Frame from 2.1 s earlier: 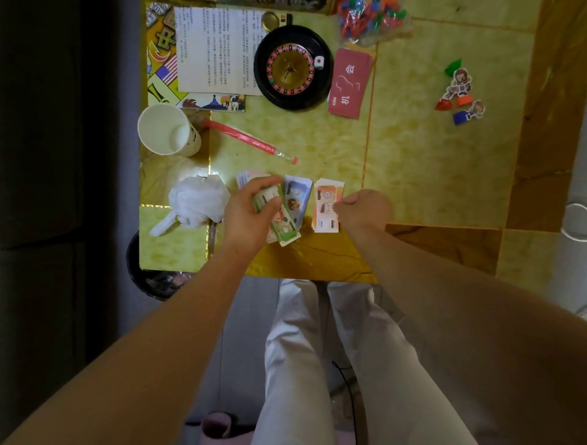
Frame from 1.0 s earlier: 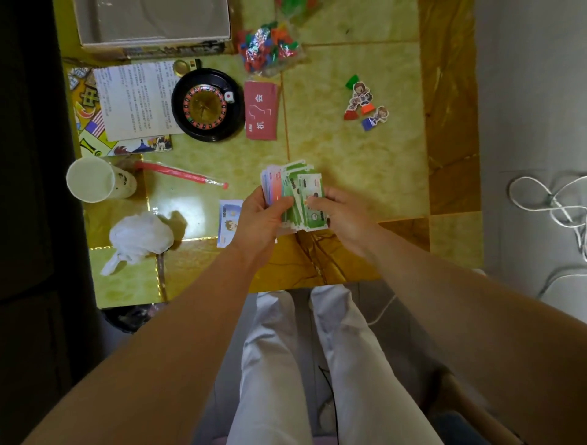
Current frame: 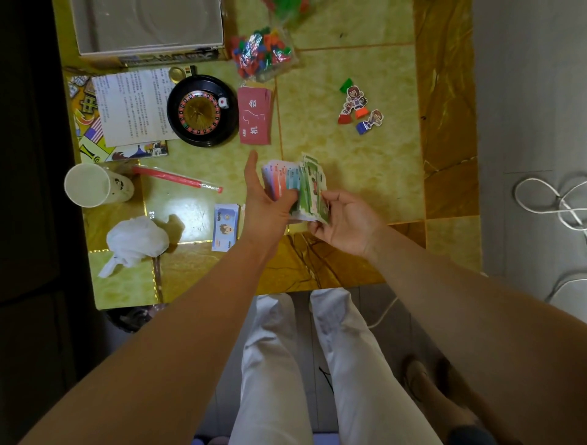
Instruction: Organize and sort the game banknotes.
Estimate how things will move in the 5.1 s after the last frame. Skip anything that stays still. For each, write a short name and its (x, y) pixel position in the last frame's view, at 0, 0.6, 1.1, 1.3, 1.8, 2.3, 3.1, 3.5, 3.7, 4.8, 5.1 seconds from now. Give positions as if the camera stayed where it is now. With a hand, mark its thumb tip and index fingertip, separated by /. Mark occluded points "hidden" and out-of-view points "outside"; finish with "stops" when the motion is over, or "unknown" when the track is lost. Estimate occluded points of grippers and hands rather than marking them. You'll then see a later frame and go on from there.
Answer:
mixed bundle of game banknotes: (283, 187) (282, 186) (289, 186) (298, 190) (305, 195) (287, 195) (302, 188) (307, 184) (312, 187) (259, 218) (225, 225)
green banknote stack: (314, 190) (315, 188) (318, 194) (325, 198) (333, 199) (341, 182) (329, 190) (340, 182) (342, 183) (290, 214) (286, 223)
teal banknote stack: hidden hidden hidden hidden hidden (293, 197) hidden hidden hidden (265, 220) (231, 229)
left hand: (294, 193)/(265, 155) (311, 191)/(300, 207) (307, 191)/(315, 201) (315, 196)/(318, 215) (317, 188)/(328, 213) (292, 195)/(296, 188) (308, 196)/(315, 174) (310, 192)/(320, 169) (315, 195)/(325, 171) (273, 217)/(276, 217) (232, 224)/(238, 213)
right hand: (318, 196)/(301, 192) (320, 192)/(307, 185) (321, 194)/(311, 189) (327, 199)/(329, 197) (334, 198)/(326, 189) (353, 186)/(349, 180) (339, 194)/(337, 188) (334, 185)/(329, 181) (333, 186)/(328, 180) (300, 212)/(304, 209) (295, 222)/(299, 219)

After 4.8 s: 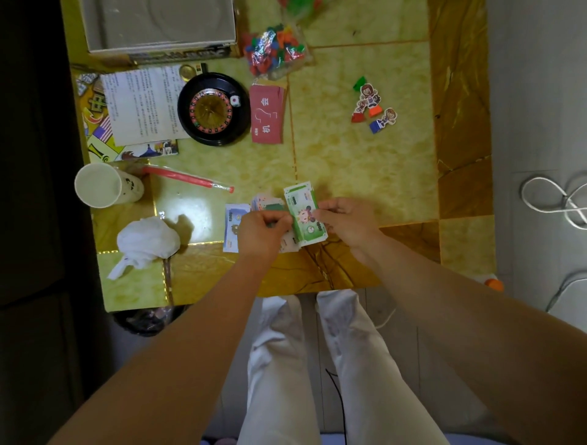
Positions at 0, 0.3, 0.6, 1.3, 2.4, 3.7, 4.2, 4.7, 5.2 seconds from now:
mixed bundle of game banknotes: (273, 218) (238, 225) (237, 226) (284, 219) (307, 197) (303, 209) (342, 183) (345, 178) (320, 181)
green banknote stack: (305, 214) (300, 223) (296, 222) hidden (302, 212) stops
teal banknote stack: (279, 220) (247, 229) (248, 230) (292, 224) (337, 201) (346, 197) (364, 186) (367, 176) (358, 196)
red banknote stack: hidden hidden hidden hidden (315, 206) (308, 216) (313, 206) (318, 195) (324, 184)
left hand: (287, 217)/(290, 217) (246, 224)/(252, 213) (246, 227)/(251, 216) (295, 221)/(264, 188) (307, 198)/(321, 183) (307, 209)/(314, 196) (336, 199)/(362, 166) (337, 198)/(364, 163) (318, 188)/(339, 186)
right hand: (314, 212)/(318, 209) (308, 222)/(312, 219) (310, 219)/(309, 224) (289, 209)/(288, 212) (348, 191)/(341, 190) (358, 200)/(355, 193) (361, 180)/(363, 180) (371, 177)/(366, 173) (369, 178)/(362, 174)

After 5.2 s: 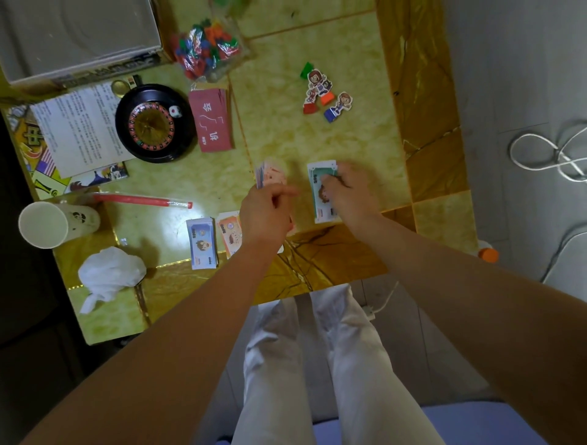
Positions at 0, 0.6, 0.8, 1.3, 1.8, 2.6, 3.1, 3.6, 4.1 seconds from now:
mixed bundle of game banknotes: (273, 186) (263, 225) (235, 230) (230, 234) (256, 228) (300, 207) (310, 202) (306, 195) (309, 189)
teal banknote stack: (324, 191) (300, 217) (311, 216) (306, 215) (304, 235) (304, 235) (304, 235) (304, 235) hidden
red banknote stack: (278, 188) (270, 233) (241, 237) (237, 240) (261, 235) (325, 210) (339, 197) stops
left hand: (273, 193)/(295, 187) (271, 219)/(277, 216) (234, 228)/(247, 216) (229, 234)/(241, 219) (258, 229)/(229, 201) (307, 209)/(308, 197) (322, 207)/(323, 191) (314, 205)/(295, 167) (314, 200)/(334, 191)
right hand: (326, 174)/(319, 171) (308, 218)/(310, 212) (316, 216)/(319, 213) (312, 212)/(314, 214) (270, 214)/(275, 216) (326, 207)/(319, 202) (341, 197)/(335, 192) (340, 199)/(340, 192) (340, 197)/(335, 190)

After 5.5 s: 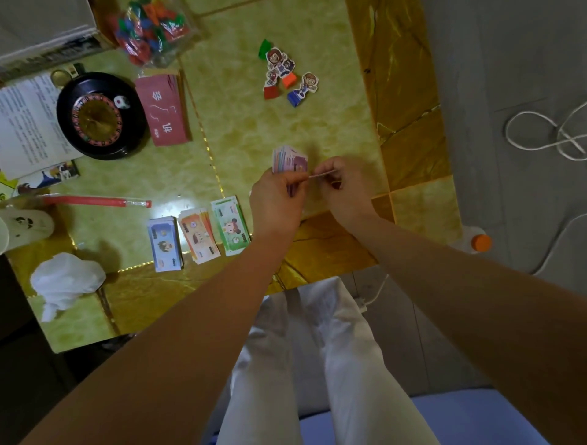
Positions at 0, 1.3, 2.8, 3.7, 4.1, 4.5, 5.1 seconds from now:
mixed bundle of game banknotes: (291, 168) (263, 207) (277, 201) (307, 173) (321, 151) (336, 157) (273, 195)
red banknote stack: (322, 174) (304, 225) stops
pink-purple banknote stack: (294, 169) (271, 210) (320, 188) (343, 172) (365, 156) (366, 153) (331, 198)
indigo banknote stack: hidden hidden (280, 205) (313, 178) (301, 184) (290, 191) (275, 199)
left hand: (303, 180)/(309, 171) (269, 214)/(242, 178) (259, 191)/(279, 163) (304, 174)/(321, 149) (317, 167)/(337, 122) (328, 183)/(358, 137) (262, 198)/(261, 159)
right hand: (322, 180)/(314, 177) (268, 200)/(268, 203) (312, 178)/(303, 176) (339, 165)/(331, 163) (360, 164)/(359, 153) (355, 161)/(353, 150) (337, 195)/(344, 179)

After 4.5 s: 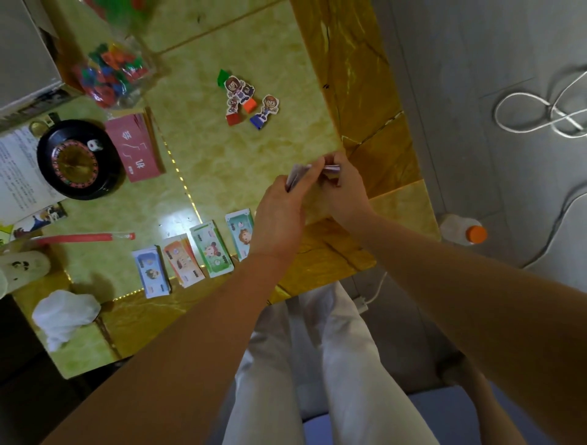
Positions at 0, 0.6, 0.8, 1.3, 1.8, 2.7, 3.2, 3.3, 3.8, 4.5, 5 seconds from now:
mixed bundle of game banknotes: (297, 179) (244, 219) (241, 225) (244, 228) (237, 211) (237, 216) (231, 201) (229, 198) (244, 202) (262, 193) (294, 196)
pink-purple banknote stack: (330, 169) (308, 211) (309, 214) (308, 223) (308, 232) stops
indigo banknote stack: (258, 214) (247, 222) (245, 229) (252, 231) (270, 204) (273, 205) (268, 198) (266, 197) (283, 192) (305, 189) (331, 188)
left hand: (292, 204)/(315, 159) (233, 223)/(229, 186) (238, 229)/(215, 188) (247, 222)/(242, 206) (244, 220)/(239, 196) (245, 209)/(250, 211) (242, 198)/(261, 204) (250, 199)/(257, 201) (254, 190)/(258, 210) (287, 189)/(284, 199) (302, 195)/(289, 149)
right hand: (320, 177)/(316, 168) (310, 210)/(318, 192) (310, 215)/(322, 190) (249, 213)/(253, 214) (262, 203)/(261, 197) (270, 200)/(264, 203) (268, 192)/(262, 188) (267, 192)/(261, 189) (277, 189)/(261, 189) (303, 186)/(291, 187) (327, 187)/(319, 185)

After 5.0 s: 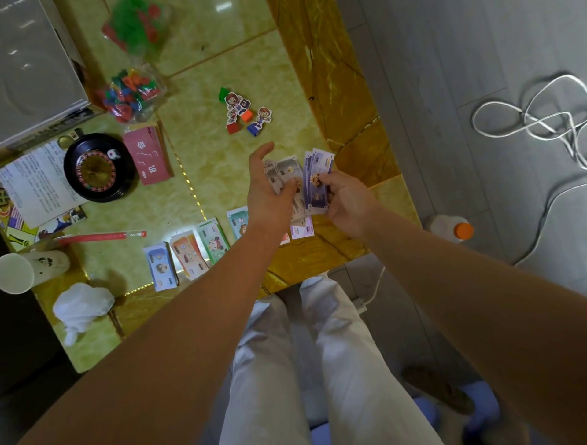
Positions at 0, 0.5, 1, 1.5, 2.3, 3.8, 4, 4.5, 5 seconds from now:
mixed bundle of game banknotes: (286, 186) (296, 175) (286, 166) (290, 168) (307, 166) (295, 177) (312, 180) (271, 196) (268, 207)
indigo banknote stack: (318, 181) (329, 172) (315, 174) (320, 177) (340, 165) (335, 177) (342, 178) (330, 199) (323, 197)
left hand: (293, 185)/(280, 146) (312, 166)/(311, 177) (307, 167)/(309, 168) (317, 167)/(316, 178) (319, 169)/(316, 151) (296, 189)/(310, 162) (312, 193)/(329, 161) (270, 198)/(236, 158) (272, 207)/(260, 195)
right hand: (315, 180)/(308, 178) (327, 174)/(314, 169) (316, 172)/(310, 166) (327, 173)/(319, 168) (342, 164)/(327, 159) (335, 180)/(332, 177) (333, 182)/(328, 179) (333, 197)/(333, 181) (323, 202)/(334, 182)

